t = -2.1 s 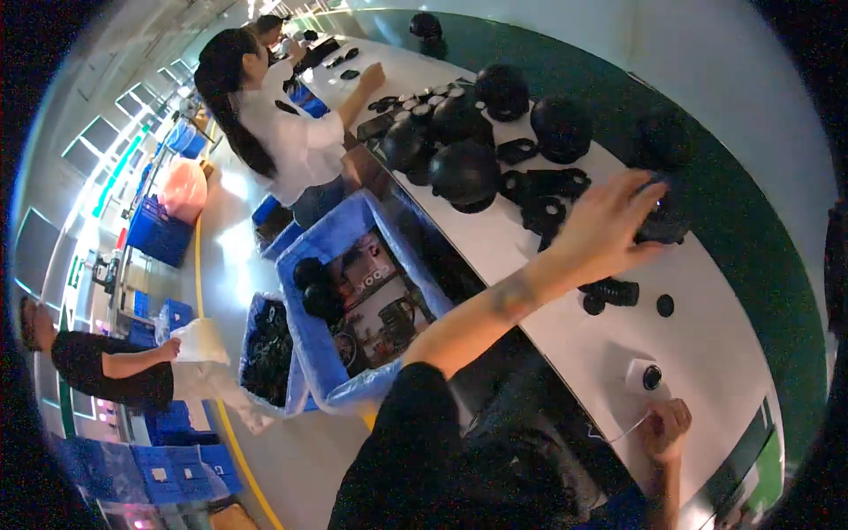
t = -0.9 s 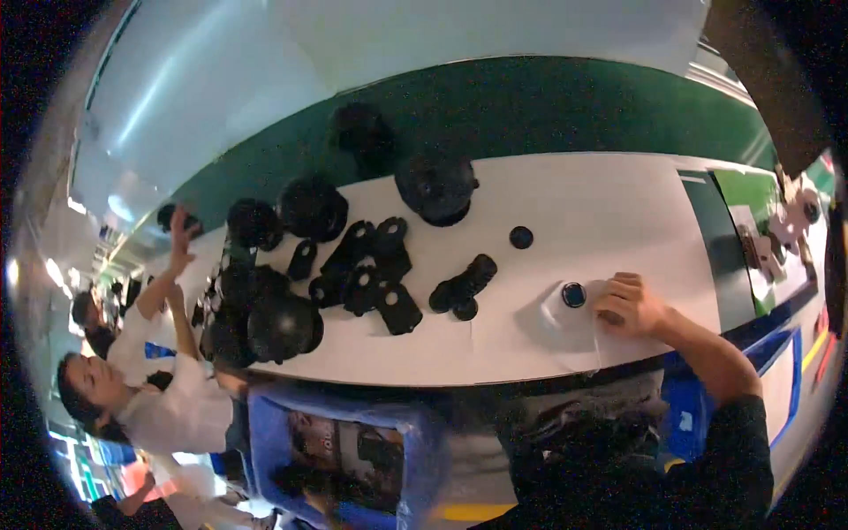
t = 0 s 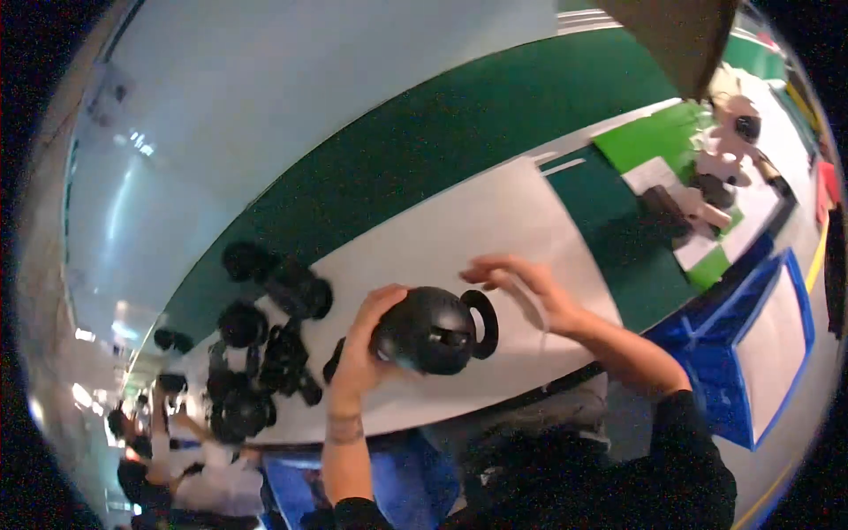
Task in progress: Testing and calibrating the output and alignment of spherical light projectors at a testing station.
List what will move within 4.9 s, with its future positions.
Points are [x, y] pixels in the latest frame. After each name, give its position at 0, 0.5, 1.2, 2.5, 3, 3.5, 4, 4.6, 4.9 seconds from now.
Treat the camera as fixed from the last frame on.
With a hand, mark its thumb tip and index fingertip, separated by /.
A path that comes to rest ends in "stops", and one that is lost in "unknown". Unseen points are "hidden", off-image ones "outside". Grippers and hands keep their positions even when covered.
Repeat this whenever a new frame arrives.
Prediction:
black spherical projector: [432, 330] [484, 288] [440, 322] [416, 319] [433, 303] [448, 296] [436, 294] [448, 292] [448, 290]
white power cable: [541, 313] [536, 342] [559, 350] [507, 364] [510, 343] [505, 352] [507, 350] [533, 344] [528, 340]
black slide tray: hidden hidden hidden hidden hidden hidden [434, 333] [401, 330] [390, 316]
left hand: [425, 361]/[405, 295] [464, 343]/[449, 257] [447, 375]/[455, 284] [442, 348]/[452, 272] [452, 329]/[435, 332] [449, 333]/[438, 332] [434, 342]/[432, 343] [390, 354]/[383, 348] [383, 340]/[374, 331]
right hand: [497, 277]/[474, 262] [515, 333]/[523, 278] [523, 341]/[502, 328] [490, 339]/[455, 313] [483, 339]/[464, 252] [488, 348]/[489, 242] [477, 345]/[479, 248] [489, 333]/[490, 238] [485, 330]/[488, 236]

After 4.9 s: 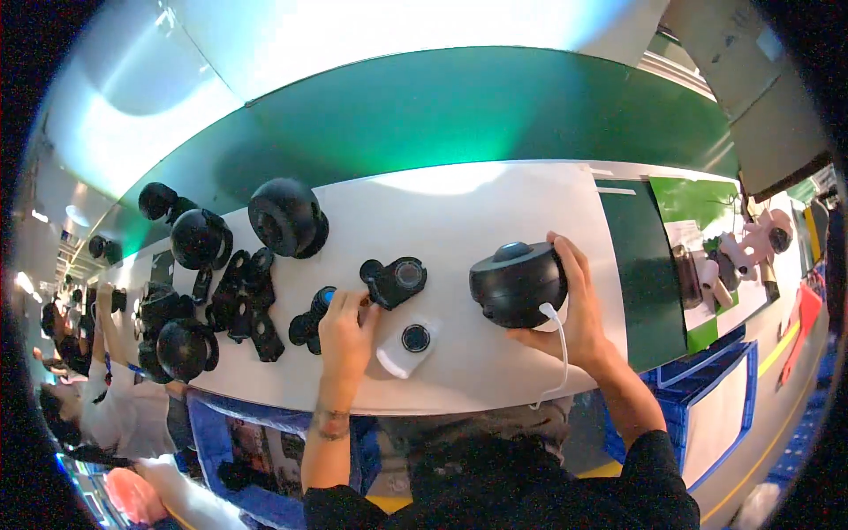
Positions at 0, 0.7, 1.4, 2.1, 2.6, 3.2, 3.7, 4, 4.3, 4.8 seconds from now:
white power cable: [564, 358] [526, 340] [516, 362] [516, 345] [515, 356] [522, 349] [541, 364] [541, 362] [537, 357] [547, 349]
white slide tray: [408, 346] [408, 346] [408, 349] [411, 352] [407, 353] [407, 356] [437, 324] [454, 297] hidden hidden
left hand: [374, 307]/[367, 293] [382, 311]/[371, 300] [406, 355]/[371, 331] [424, 367]/[392, 339] [412, 371]/[386, 345] [408, 374]/[385, 349] [434, 352]/[414, 312] [459, 316]/[441, 277] [527, 338]/[467, 259] outside/[614, 522]
right hand: [511, 332]/[562, 237] [500, 321]/[546, 242] [493, 316]/[557, 269] [497, 313]/[557, 240] [494, 317]/[560, 258] [497, 320]/[562, 258] [503, 328]/[565, 259] [504, 326]/[564, 259] [514, 317]/[564, 261] [517, 319]/[569, 257]

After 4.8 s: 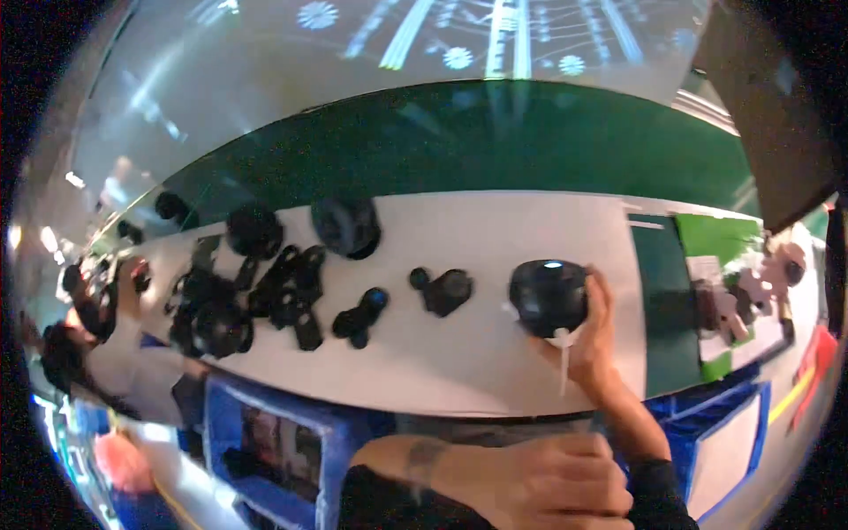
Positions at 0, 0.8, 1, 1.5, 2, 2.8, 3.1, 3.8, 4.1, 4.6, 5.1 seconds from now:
black spherical projector: [550, 297] [529, 299] [520, 308] [522, 304] [513, 310] [502, 326] [533, 292] [504, 302] [502, 300] [522, 300] [519, 291]
white power cable: [564, 364] [537, 365] [526, 376] [529, 365] [516, 379] [499, 403] [536, 371] [503, 389] [507, 387] [542, 388] [548, 372]
left hand: outside/[623, 524] [521, 330]/[502, 281] [511, 336]/[497, 287] [515, 339]/[498, 276] [499, 340]/[487, 283] [487, 361]/[478, 294] [516, 333]/[500, 271] [478, 333]/[466, 273] [481, 330]/[470, 278] [501, 328]/[488, 266] [498, 327]/[488, 254]
right hand: [537, 335]/[591, 277] [532, 336]/[572, 276] [519, 345]/[563, 287] [516, 343]/[557, 285] [550, 287]/[543, 268] [516, 291]/[494, 280] [545, 248]/[517, 248] [508, 250]/[485, 238] [512, 251]/[484, 227] [539, 248]/[508, 223] [537, 237]/[510, 219]

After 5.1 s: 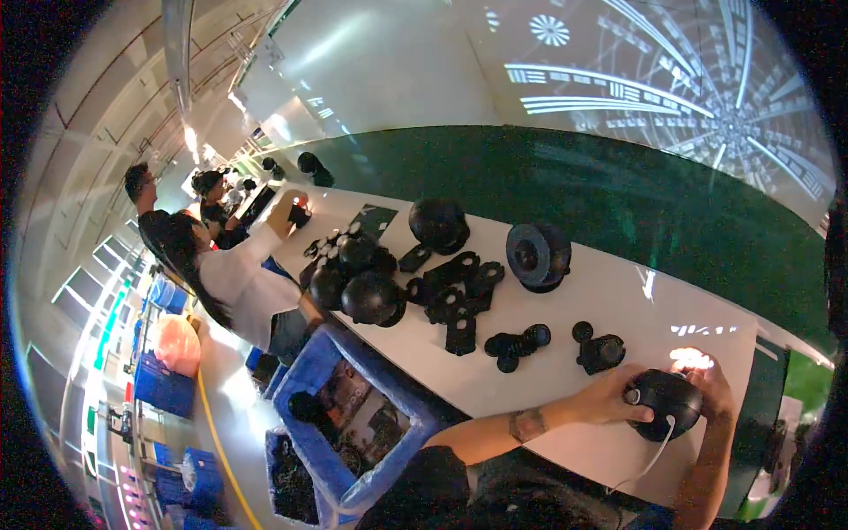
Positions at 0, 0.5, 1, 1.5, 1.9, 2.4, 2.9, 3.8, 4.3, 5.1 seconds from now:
black spherical projector: [664, 404] [665, 406] [666, 407] [666, 408] [643, 426] [642, 423] [642, 420] stops
white power cable: [655, 460] [654, 461] [658, 463] [662, 460] [619, 467] [614, 466] stops
left hand: [646, 422]/[656, 373] [647, 421]/[654, 377] [653, 423]/[657, 389] [648, 424]/[666, 374] [624, 436]/[638, 401] [625, 434]/[637, 400] [621, 428]/[634, 401] [621, 428]/[632, 402] [622, 426]/[633, 400] [631, 425]/[643, 400]
right hand: [689, 377]/[676, 354] [689, 376]/[681, 351] [694, 377]/[680, 358] [697, 382]/[683, 358] [665, 403]/[657, 381] stops

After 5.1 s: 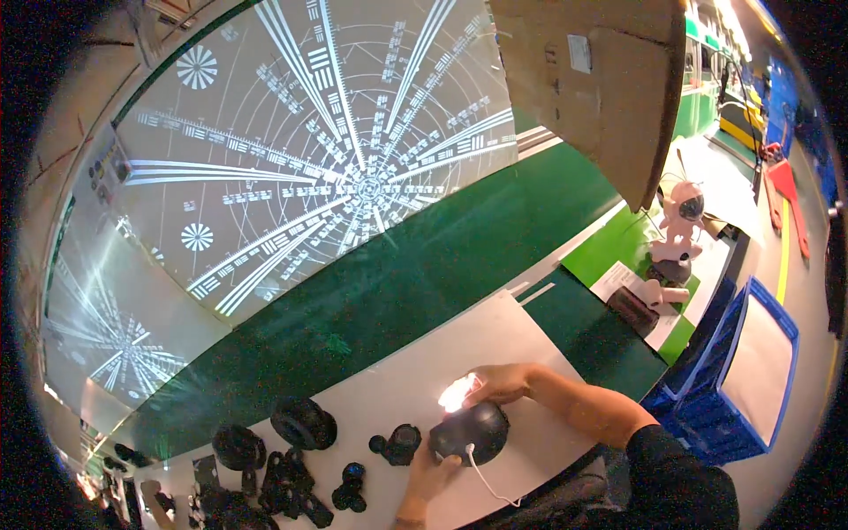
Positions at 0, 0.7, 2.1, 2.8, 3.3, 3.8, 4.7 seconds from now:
black spherical projector: [470, 432] [464, 437] [459, 437] [461, 440] [459, 440] [463, 437] [458, 444]
white power cable: [486, 484] [477, 490] [469, 490] [471, 493] [471, 495] [475, 490] [469, 498]
left hand: [460, 453]/[451, 426] [450, 461]/[443, 434] [443, 458]/[437, 432] [445, 459]/[438, 434] [441, 462]/[434, 433] [445, 458]/[437, 428] [439, 464]/[435, 436]
right hand: [462, 408]/[443, 403] [452, 412]/[438, 410] [449, 411]/[430, 402] [447, 411]/[430, 403] [457, 411]/[433, 405] [457, 409]/[433, 405] [447, 414]/[430, 416]

